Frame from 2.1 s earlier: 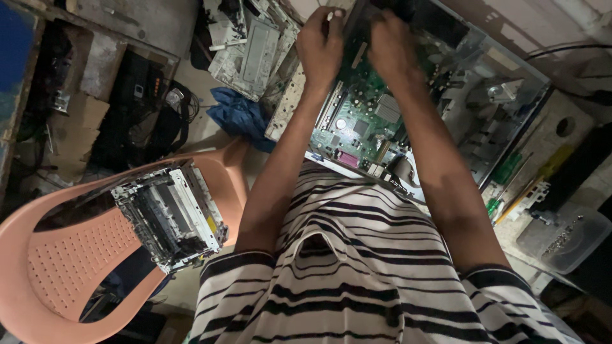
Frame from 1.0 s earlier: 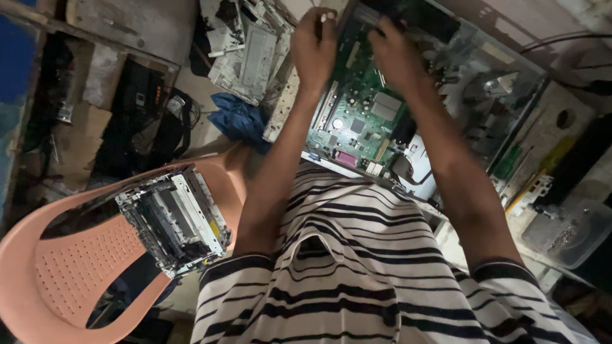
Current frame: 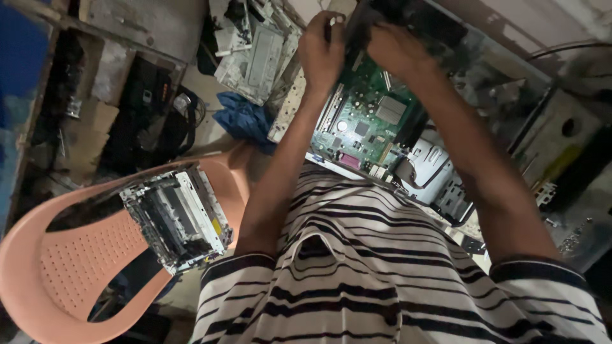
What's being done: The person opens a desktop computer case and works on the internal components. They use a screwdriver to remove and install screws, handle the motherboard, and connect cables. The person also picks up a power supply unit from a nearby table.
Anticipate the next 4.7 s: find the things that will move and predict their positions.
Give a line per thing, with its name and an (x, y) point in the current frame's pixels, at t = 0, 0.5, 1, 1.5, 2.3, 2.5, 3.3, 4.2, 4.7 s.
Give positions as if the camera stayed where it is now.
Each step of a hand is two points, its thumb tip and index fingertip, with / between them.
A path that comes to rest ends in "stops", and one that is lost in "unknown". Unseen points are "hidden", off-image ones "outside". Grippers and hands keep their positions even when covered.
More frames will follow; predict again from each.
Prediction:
open desktop computer case: (427, 105) (427, 105) (427, 105) (430, 127) (424, 137) (422, 137) (437, 152) (472, 177) (472, 177)
metal bracket with ribbon cable: (507, 93) (507, 93) (507, 93) (507, 93) (507, 93) (507, 93) (507, 93) (493, 155) (487, 148)
small white piece: (333, 21) (334, 3) hidden hidden hidden hidden hidden hidden hidden
left hand: (336, 21)/(338, 17) (326, 8)/outside unknown
right hand: (371, 39)/(367, 39) (418, 107)/(425, 93) (462, 171)/(469, 161) (495, 189)/(522, 178) (495, 196)/(509, 183) (489, 196)/(506, 184) (498, 199)/(510, 195) (497, 180)/(482, 186) (488, 194)/(463, 203)

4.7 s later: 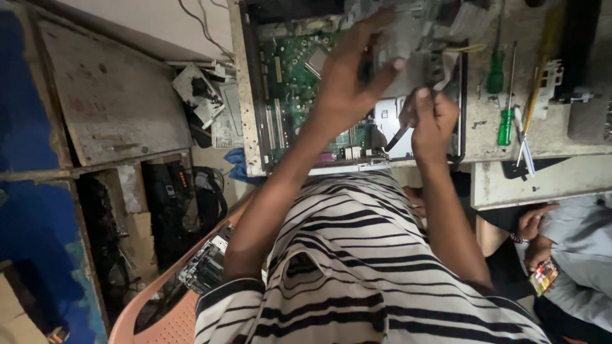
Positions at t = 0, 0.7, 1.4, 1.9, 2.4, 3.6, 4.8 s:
metal bracket with ribbon cable: (418, 50) (402, 50) (419, 67) (453, 59) (455, 61) (361, 42) (359, 36)
left hand: (398, 66)/(386, 12) (421, 86)/(394, 23) (369, 90)/(382, 39) (407, 104)/(429, 55) (406, 102)/(425, 55) (342, 48)/(358, 55) (351, 50)/(363, 59)
right hand: (424, 92)/(414, 114) (407, 83)/(406, 81) (411, 88)/(405, 91) (432, 83)/(419, 68) (431, 80)/(419, 69) (366, 80)/(376, 71) (367, 48)/(373, 54)

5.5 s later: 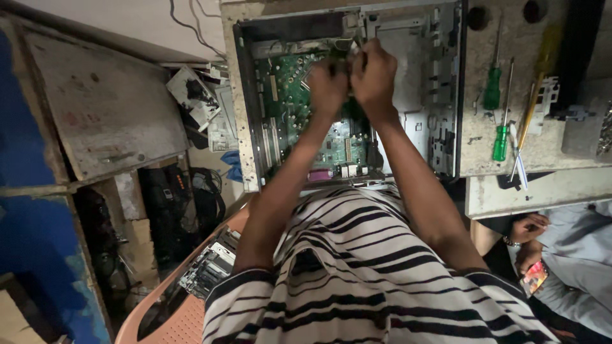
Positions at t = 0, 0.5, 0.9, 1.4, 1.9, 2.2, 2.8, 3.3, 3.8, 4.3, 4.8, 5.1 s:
metal bracket with ribbon cable: (357, 40) (353, 32) (354, 33) (355, 28) (354, 30) (354, 29) (354, 29) (356, 29) stops
left hand: (341, 56)/(343, 54) (332, 39)/(333, 2) (334, 40)/(335, 3) (336, 39)/outside (333, 43)/(331, 2) (336, 40)/outside (344, 38)/outside (347, 32)/(356, 5) (349, 29)/(355, 1) (346, 38)/(352, 2) (350, 32)/outside (347, 37)/outside
right hand: (360, 50)/(363, 53) (359, 50)/(362, 53) (358, 53)/(361, 56) (358, 48)/(361, 49) (358, 47)/(362, 49) (354, 48)/(360, 50) (357, 44)/(358, 45) (356, 45)/(354, 44) (357, 43)/(355, 42) (357, 50)/(356, 48) (357, 41)/(359, 45) (359, 32)/(365, 44)

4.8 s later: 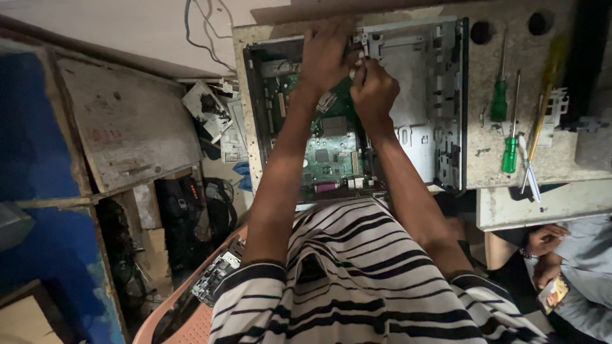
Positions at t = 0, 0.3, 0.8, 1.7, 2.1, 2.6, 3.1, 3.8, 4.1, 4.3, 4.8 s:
left hand: (355, 56)/(353, 19) (352, 60)/(355, 24) (342, 48)/(347, 17) (344, 66)/(351, 19) (342, 42)/(350, 11) (346, 41)/(344, 14) (345, 44)/(343, 19) (348, 61)/(346, 20) (355, 69)/(348, 16) (360, 69)/(349, 20) (360, 66)/(352, 20)
right hand: (361, 64)/(363, 67) (363, 56)/(369, 67) (359, 68)/(369, 60) (364, 70)/(359, 10) (362, 67)/(360, 11) (364, 67)/(359, 17) stops

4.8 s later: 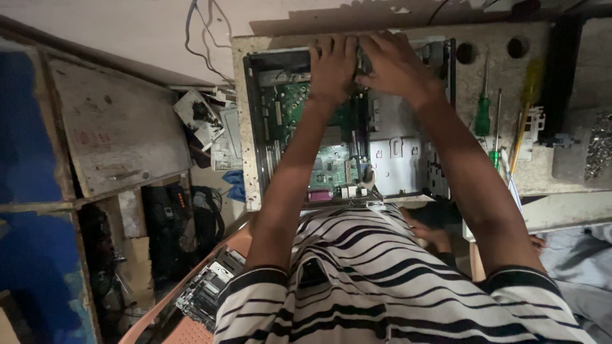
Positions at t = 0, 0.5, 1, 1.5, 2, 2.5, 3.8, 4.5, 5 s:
metal bracket with ribbon cable: (361, 66) (361, 69) (360, 68) (355, 78) (354, 83) (357, 97) stops
long yellow screwdriver: (524, 120) (524, 120) (524, 120) (524, 120) (524, 120) (517, 135) (348, 215) (323, 171) (203, 141)
left hand: (357, 81)/(351, 38) (354, 81)/(348, 39) (350, 86)/(349, 41) (346, 85)/(345, 43) (345, 85)/(337, 42) (312, 160)/(303, 138) (287, 124)/(320, 136) (260, 101)/(290, 115) (151, 93)/(183, 103)
right hand: (361, 80)/(360, 36) (360, 85)/(361, 41) (361, 84)/(361, 38) (368, 113)/(387, 76) (486, 176)/(496, 174) (506, 156)/(520, 156) (355, 201)/(345, 215) (332, 168)/(337, 166) (410, 204)/(412, 196)

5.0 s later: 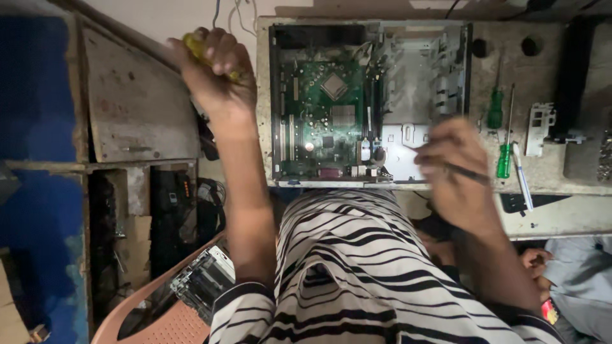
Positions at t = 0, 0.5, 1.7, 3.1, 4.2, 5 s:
long yellow screwdriver: (215, 57) (388, 122) (387, 114) (391, 130) (355, 132) (307, 134)
left hand: (168, 38)/(198, 47) (212, 44)/(234, 51) (223, 40)/(248, 44) (268, 61)/(297, 65) (253, 57)/(297, 60) (287, 118)/(302, 131)
right hand: (421, 163)/(423, 156) (473, 157)/(466, 149) (463, 140)/(456, 135) (423, 157)/(421, 146) (393, 182)/(394, 173) (492, 129)/(486, 129)

